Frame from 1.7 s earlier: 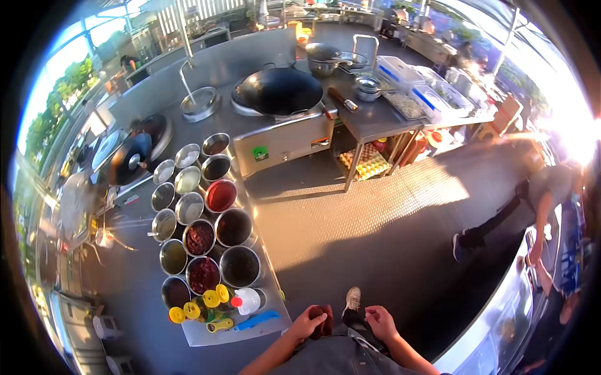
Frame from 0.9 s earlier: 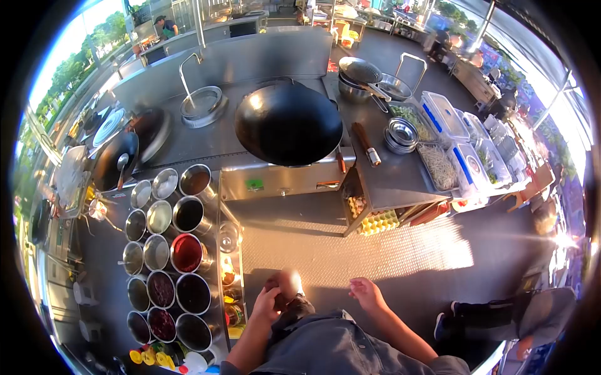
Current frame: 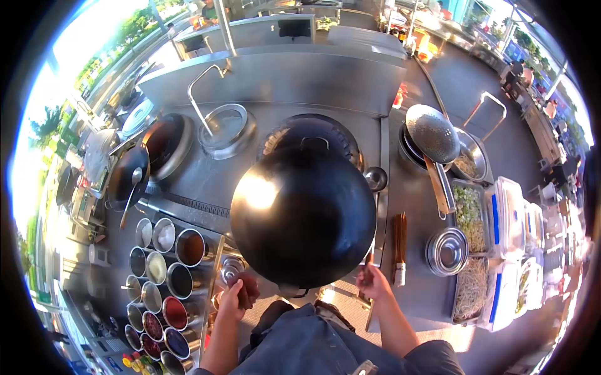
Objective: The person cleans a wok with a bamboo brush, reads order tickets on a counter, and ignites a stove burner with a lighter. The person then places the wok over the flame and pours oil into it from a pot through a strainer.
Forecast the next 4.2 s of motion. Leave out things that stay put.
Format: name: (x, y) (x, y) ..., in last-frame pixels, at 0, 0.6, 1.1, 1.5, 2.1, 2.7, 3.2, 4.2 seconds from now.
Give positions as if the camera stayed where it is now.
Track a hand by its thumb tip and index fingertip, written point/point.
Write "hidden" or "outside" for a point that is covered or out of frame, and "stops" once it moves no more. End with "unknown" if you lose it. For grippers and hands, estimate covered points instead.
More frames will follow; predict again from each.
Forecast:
long steel ladle with wooden handle: (374, 217) (356, 158) (202, 133) (217, 119) (206, 130) (215, 122) (183, 123) (175, 147)
dark red cloth: (246, 290) (212, 226) (184, 245) (182, 246) (190, 237) (188, 237) (187, 238) (183, 238)
left hand: (239, 281)/(247, 279) (208, 219)/(219, 218) (182, 240)/(190, 238) (179, 245)/(186, 241) (186, 234)/(194, 233) (186, 234)/(193, 231) (186, 234)/(192, 234) (183, 234)/(187, 232)
right hand: (369, 263)/(364, 265) (368, 258)/(378, 244) (234, 145)/(238, 137) (253, 124)/(247, 115) (233, 140)/(237, 135) (238, 141)/(243, 140) (199, 120)/(198, 123) (201, 162)/(196, 163)

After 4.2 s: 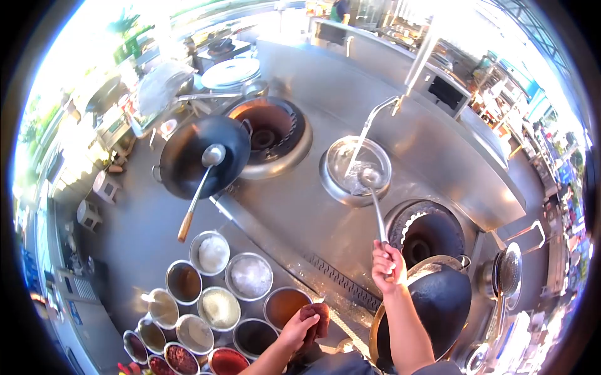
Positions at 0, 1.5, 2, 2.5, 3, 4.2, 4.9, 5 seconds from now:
large black wok: (425, 314) (425, 314) (425, 314) (425, 314) (425, 314) (425, 314) (432, 298) (435, 296)
long steel ladle with wooden handle: (378, 217) (384, 142) (379, 127) (404, 208) (480, 283) (493, 344) (482, 354) (480, 358)
dark red cloth: (316, 321) (313, 324) (307, 320) (334, 323) (364, 361) outside (392, 374) (396, 373)
curved steel swivel faucet: (377, 108) (359, 92) (367, 80) stops
left hand: (317, 316)/(324, 314) (314, 321)/(321, 311) (310, 316)/(315, 305) (337, 317)/(343, 306) (375, 352)/(375, 357) (397, 372)/(396, 373) (400, 365)/(400, 366) (404, 362)/(404, 365)
right hand: (388, 245)/(379, 243) (387, 186)/(390, 191) (377, 164)/(379, 167) (417, 274)/(412, 262) (464, 345)/(463, 343) outside/(475, 374) outside outside

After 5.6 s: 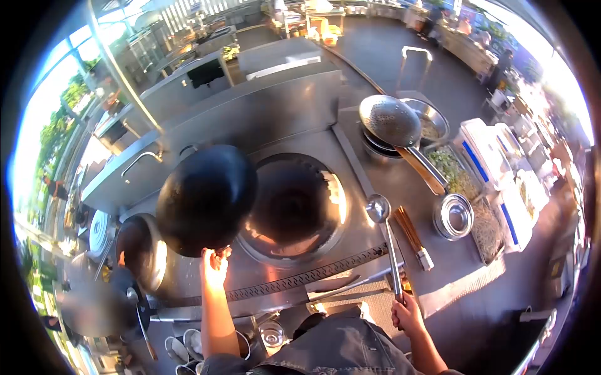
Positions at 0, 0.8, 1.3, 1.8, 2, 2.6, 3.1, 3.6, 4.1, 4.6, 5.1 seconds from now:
long steel ladle with wooden handle: (392, 255) (382, 251) (377, 249) stops
dark red cloth: (219, 255) (305, 277) (363, 285) (438, 288) (437, 279) hidden hidden hidden hidden hidden hidden

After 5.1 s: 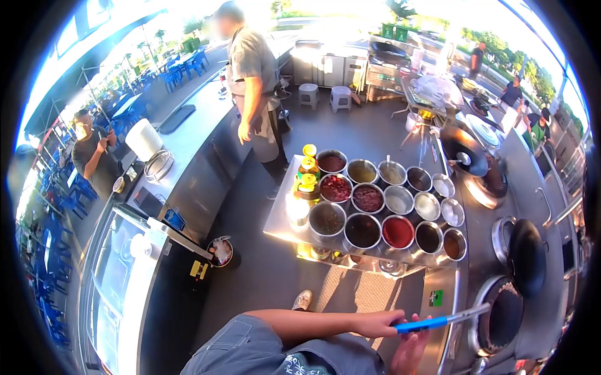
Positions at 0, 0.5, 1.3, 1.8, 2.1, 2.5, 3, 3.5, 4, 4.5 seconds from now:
blue long-neck lighter: (437, 322) (459, 372) (473, 349) (467, 358) (462, 363) (469, 356) (475, 353) (491, 327) (495, 320) (509, 298)
left hand: (395, 333)/(400, 326) (438, 337)/(435, 337) (433, 297)/(432, 294) (430, 300)/(429, 299) (431, 297)/(430, 297) (426, 299)/(426, 299) (429, 298)/(430, 299) (459, 319)/(451, 324) (477, 326)/(472, 328) (497, 301)/(495, 296)
right hand: (420, 334)/(420, 320) (447, 371)/(451, 369) (450, 363)/(455, 366) (447, 369)/(445, 373) (439, 371)/outside (447, 366)/(449, 373) (457, 372)/(453, 369) (478, 344)/(472, 341) (475, 332)/(473, 327) outside

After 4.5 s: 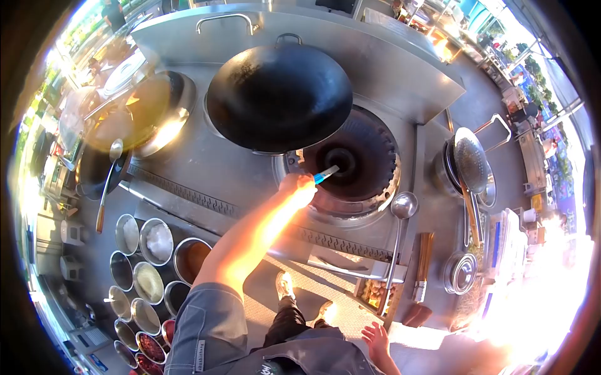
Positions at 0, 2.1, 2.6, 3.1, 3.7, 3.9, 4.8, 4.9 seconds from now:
large black wok: (279, 97) (279, 97) (279, 97) (279, 97) (278, 96) (277, 109) (360, 167) (359, 165)
blue long-neck lighter: (321, 176) hidden hidden (398, 293) (405, 333) (405, 340) (410, 344) (409, 345)

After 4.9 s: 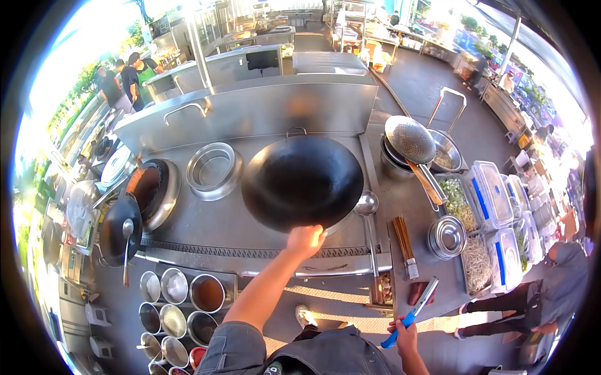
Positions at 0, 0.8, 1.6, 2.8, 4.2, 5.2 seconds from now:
blue long-neck lighter: (410, 315) (409, 321) (352, 287) (280, 374) outside hidden
left hand: (326, 233)/(318, 236) (319, 226)/(312, 229) (285, 297)/(283, 289) outside outside (309, 325)/(309, 323)
right hand: (398, 321)/(399, 319) (396, 326)/(397, 324) (347, 292)/(354, 290) outside/(308, 364) outside (379, 276)/(372, 279)

